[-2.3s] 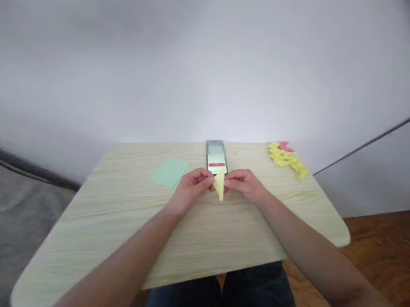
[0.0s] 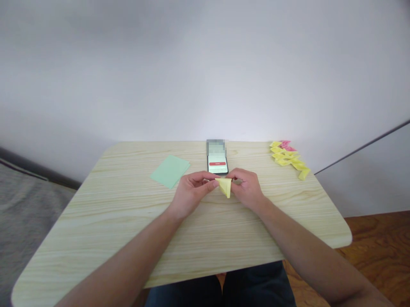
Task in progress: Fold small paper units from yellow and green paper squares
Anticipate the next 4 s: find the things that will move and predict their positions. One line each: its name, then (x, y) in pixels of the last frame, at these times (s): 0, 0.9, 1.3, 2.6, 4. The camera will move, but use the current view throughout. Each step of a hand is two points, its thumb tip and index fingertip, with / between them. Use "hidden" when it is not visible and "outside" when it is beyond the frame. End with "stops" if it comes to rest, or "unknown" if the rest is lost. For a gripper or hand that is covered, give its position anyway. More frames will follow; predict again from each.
left hand: (220, 183)/(220, 179) (217, 178)/(214, 178) (217, 180)/(216, 169) (220, 182)/(218, 183) (217, 185)/(219, 188)

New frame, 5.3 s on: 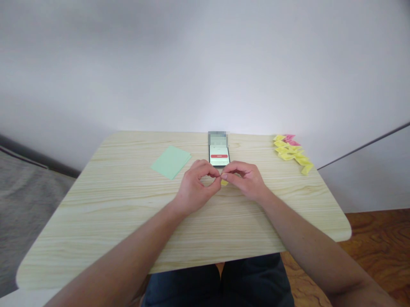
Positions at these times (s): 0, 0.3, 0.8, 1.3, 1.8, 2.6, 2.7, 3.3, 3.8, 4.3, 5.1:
folded yellow paper: (224, 181) (225, 174) (222, 175) (223, 185) (223, 187) (223, 183) (223, 182) (223, 174) (223, 171) (221, 172) (220, 173)
left hand: (221, 177)/(220, 180) (223, 180)/(220, 168) (218, 173)/(218, 172) (222, 176)/(222, 181) (222, 177)/(221, 185) (221, 177)/(220, 182) (220, 178)/(219, 183) (219, 176)/(222, 175) (217, 174)/(219, 175) (218, 175)/(218, 176) (217, 170)/(213, 173)
right hand: (223, 176)/(223, 176) (228, 169)/(228, 168) (225, 173)/(228, 173) (224, 176)/(225, 178) (224, 179)/(226, 181) (225, 178)/(226, 177) (224, 179)/(226, 178) (224, 177)/(226, 174) (224, 177)/(224, 166) (225, 173)/(226, 173) (225, 174)/(226, 176)

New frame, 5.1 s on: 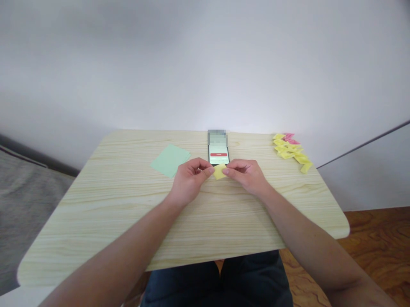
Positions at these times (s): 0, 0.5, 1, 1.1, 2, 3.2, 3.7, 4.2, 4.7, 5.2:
folded yellow paper: (219, 171) (218, 172) (217, 170) (216, 170) (219, 171) (223, 184) stops
left hand: (216, 168)/(213, 171) (216, 168)/(216, 171) (219, 175)/(218, 173) (219, 175)/(217, 173) (217, 174)/(218, 172) (219, 189)/(224, 186) (219, 188)/(225, 183) (221, 185)/(224, 186) (220, 185)/(222, 185) (218, 183)/(219, 185)
right hand: (224, 172)/(225, 174) (222, 178)/(223, 178) (223, 176)/(223, 175) (222, 175)/(222, 177) (220, 180)/(219, 179) (232, 187)/(227, 187) (231, 188)/(225, 187) (231, 188)/(225, 183) (229, 185)/(226, 185) (229, 184)/(229, 184)

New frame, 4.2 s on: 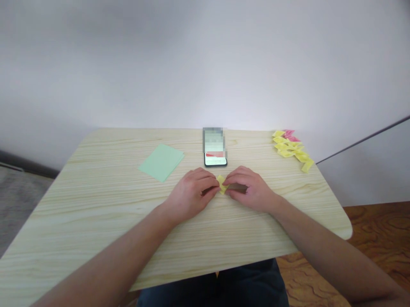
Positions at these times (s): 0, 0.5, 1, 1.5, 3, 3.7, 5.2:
left hand: (218, 188)/(222, 189) (217, 188)/(219, 189) (214, 186)/(216, 188) (214, 185)/(215, 187) (216, 182)/(222, 181) (214, 184)/(214, 181) (215, 186)/(217, 187)
right hand: (229, 191)/(223, 187) (227, 188)/(224, 188) (227, 187)/(227, 187) (228, 187)/(230, 186) (229, 183)/(229, 183) (222, 185)/(228, 186) (227, 188)/(226, 187)

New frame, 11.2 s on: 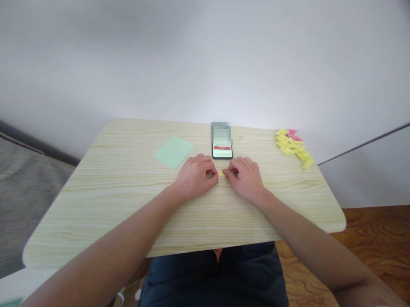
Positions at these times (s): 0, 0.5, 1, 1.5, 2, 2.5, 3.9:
folded yellow paper: (221, 174) (221, 175) (225, 172) (221, 166) (219, 160) stops
left hand: (216, 174)/(214, 178) (216, 174)/(214, 178) (216, 173)/(216, 174) (217, 169)/(220, 165) (216, 165)/(215, 167) stops
right hand: (225, 170)/(232, 174) (225, 171)/(224, 172) (225, 175)/(224, 170) (227, 167)/(223, 167) (223, 162)/(221, 155) (228, 163)/(226, 161) (228, 164)/(227, 163)

